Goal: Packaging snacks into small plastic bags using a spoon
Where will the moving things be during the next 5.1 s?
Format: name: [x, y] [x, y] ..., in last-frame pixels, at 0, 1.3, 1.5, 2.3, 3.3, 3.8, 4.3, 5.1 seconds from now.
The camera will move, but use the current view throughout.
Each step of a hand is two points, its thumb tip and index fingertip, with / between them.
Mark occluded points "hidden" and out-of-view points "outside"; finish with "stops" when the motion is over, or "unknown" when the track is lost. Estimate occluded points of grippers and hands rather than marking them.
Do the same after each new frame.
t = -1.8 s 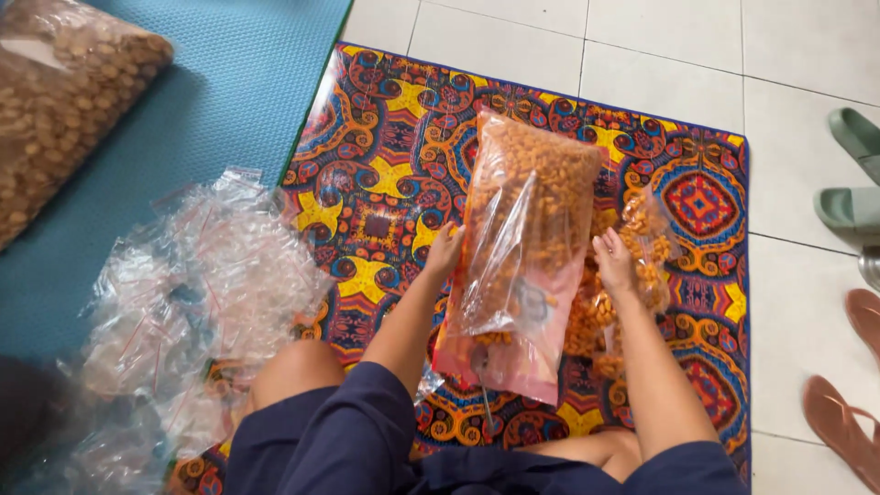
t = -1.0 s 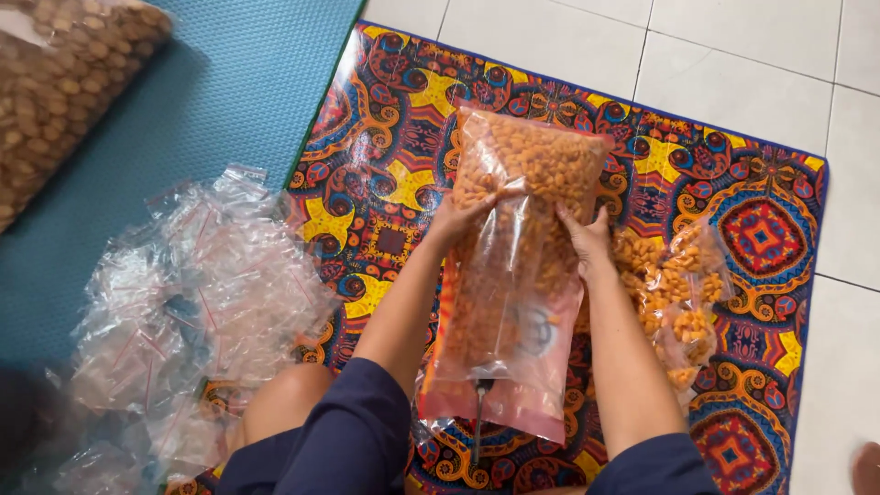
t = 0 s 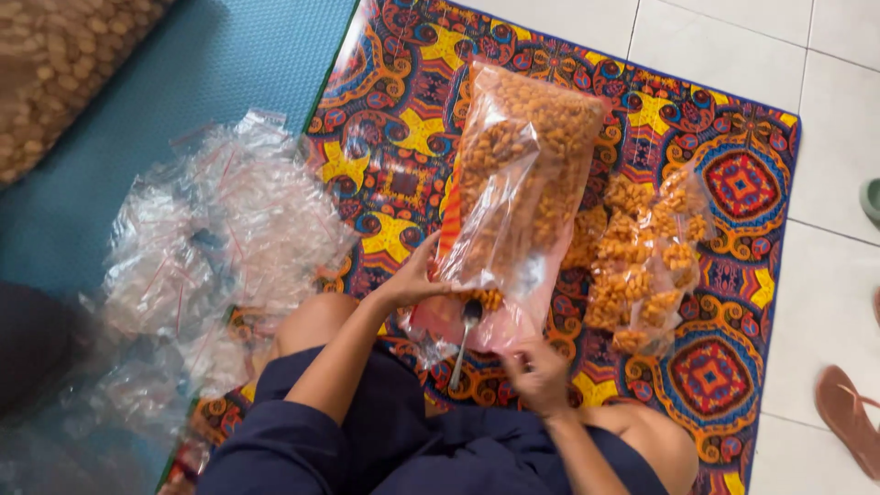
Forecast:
large bag of orange snacks: [512, 213] [511, 234] stops
small clear zip bag: hidden hidden hidden [412, 318] [483, 368] [488, 374] [484, 380] [476, 379]
left hand: [454, 284]/[439, 233] [315, 289]/[298, 259] [314, 293]/[297, 259] [416, 304]/[401, 300] [485, 378]/[487, 353] [499, 381]/[493, 362] [494, 383]/[492, 367] [493, 401]/[498, 365]
right hand: [502, 353]/[508, 355] [531, 247]/[532, 245] [519, 271]/[517, 268] [464, 365]/[470, 338] [490, 385]/[496, 367] [502, 392]/[505, 383] [487, 401]/[486, 400] [483, 391]/[475, 380]

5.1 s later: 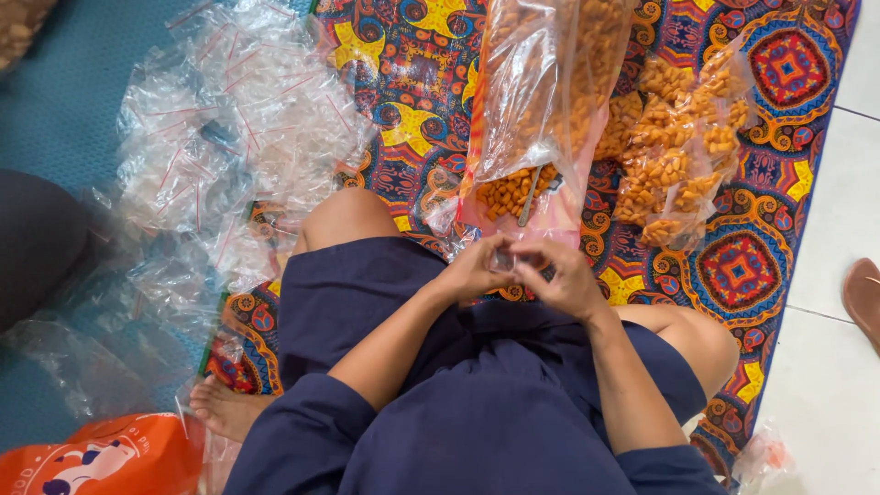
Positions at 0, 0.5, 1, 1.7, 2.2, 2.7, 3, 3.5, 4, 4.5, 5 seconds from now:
metal spoon: [532, 191] [533, 185] [535, 195] [554, 223] [537, 234] [538, 237] [562, 237] [554, 231] [525, 233] [551, 236] [513, 251]
small clear zip bag: [506, 261] [500, 255] [502, 259] [493, 248] [489, 240] [487, 240] [491, 240] [482, 231] [469, 224] [481, 230] [483, 235]
left hand: [522, 286]/[526, 253] [513, 278]/[515, 250] [512, 277]/[515, 255] [504, 264]/[504, 240] [506, 255]/[504, 228] [503, 252]/[502, 219] [510, 251]/[507, 216] [502, 242]/[498, 205] [492, 231]/[484, 195] [501, 241]/[498, 203] [503, 248]/[503, 204]
right hand: [516, 266]/[509, 254] [521, 216]/[520, 205] [549, 225]/[526, 208] [577, 230]/[575, 219] [571, 236]/[562, 232] [571, 245]/[565, 239] [612, 253]/[602, 247] [594, 245]/[584, 238] [552, 245]/[547, 239] [585, 256]/[580, 248] [538, 278]/[533, 267]

